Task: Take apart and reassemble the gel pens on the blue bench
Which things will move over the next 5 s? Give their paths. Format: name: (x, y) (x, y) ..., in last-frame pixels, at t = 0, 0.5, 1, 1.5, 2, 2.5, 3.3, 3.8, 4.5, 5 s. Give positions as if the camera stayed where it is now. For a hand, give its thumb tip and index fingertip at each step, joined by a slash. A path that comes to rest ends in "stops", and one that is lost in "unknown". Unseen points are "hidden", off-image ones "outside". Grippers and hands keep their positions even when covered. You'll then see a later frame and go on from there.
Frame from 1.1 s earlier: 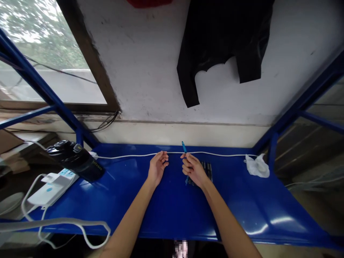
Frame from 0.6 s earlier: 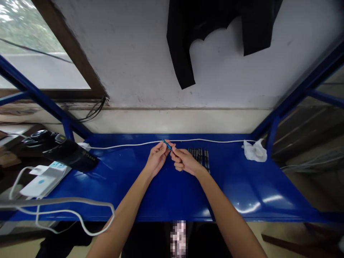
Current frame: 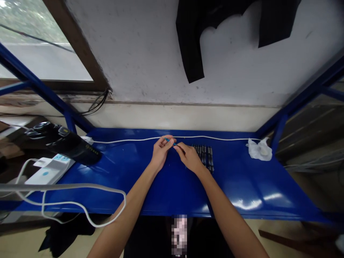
light blue gel pen: (171, 143) (167, 143) (169, 140) (165, 139) (159, 134) (159, 134) (171, 139) (155, 136) (167, 138) (171, 141)
left hand: (173, 140)/(172, 137) (173, 139)/(171, 141) (174, 140)/(171, 143) (171, 138)/(167, 143) (158, 134)/(158, 133) (158, 133)/(158, 131) (174, 142)/(173, 136) (157, 133)/(154, 132) (171, 140)/(169, 133) (177, 144)/(176, 141)
right hand: (175, 148)/(175, 151) (174, 148)/(173, 148) (176, 147)/(175, 148) (178, 147)/(177, 145) (178, 145)/(176, 145) (178, 145)/(176, 144) (177, 146)/(176, 144) (181, 142)/(180, 141) (176, 146)/(175, 146) (176, 146)/(178, 148)

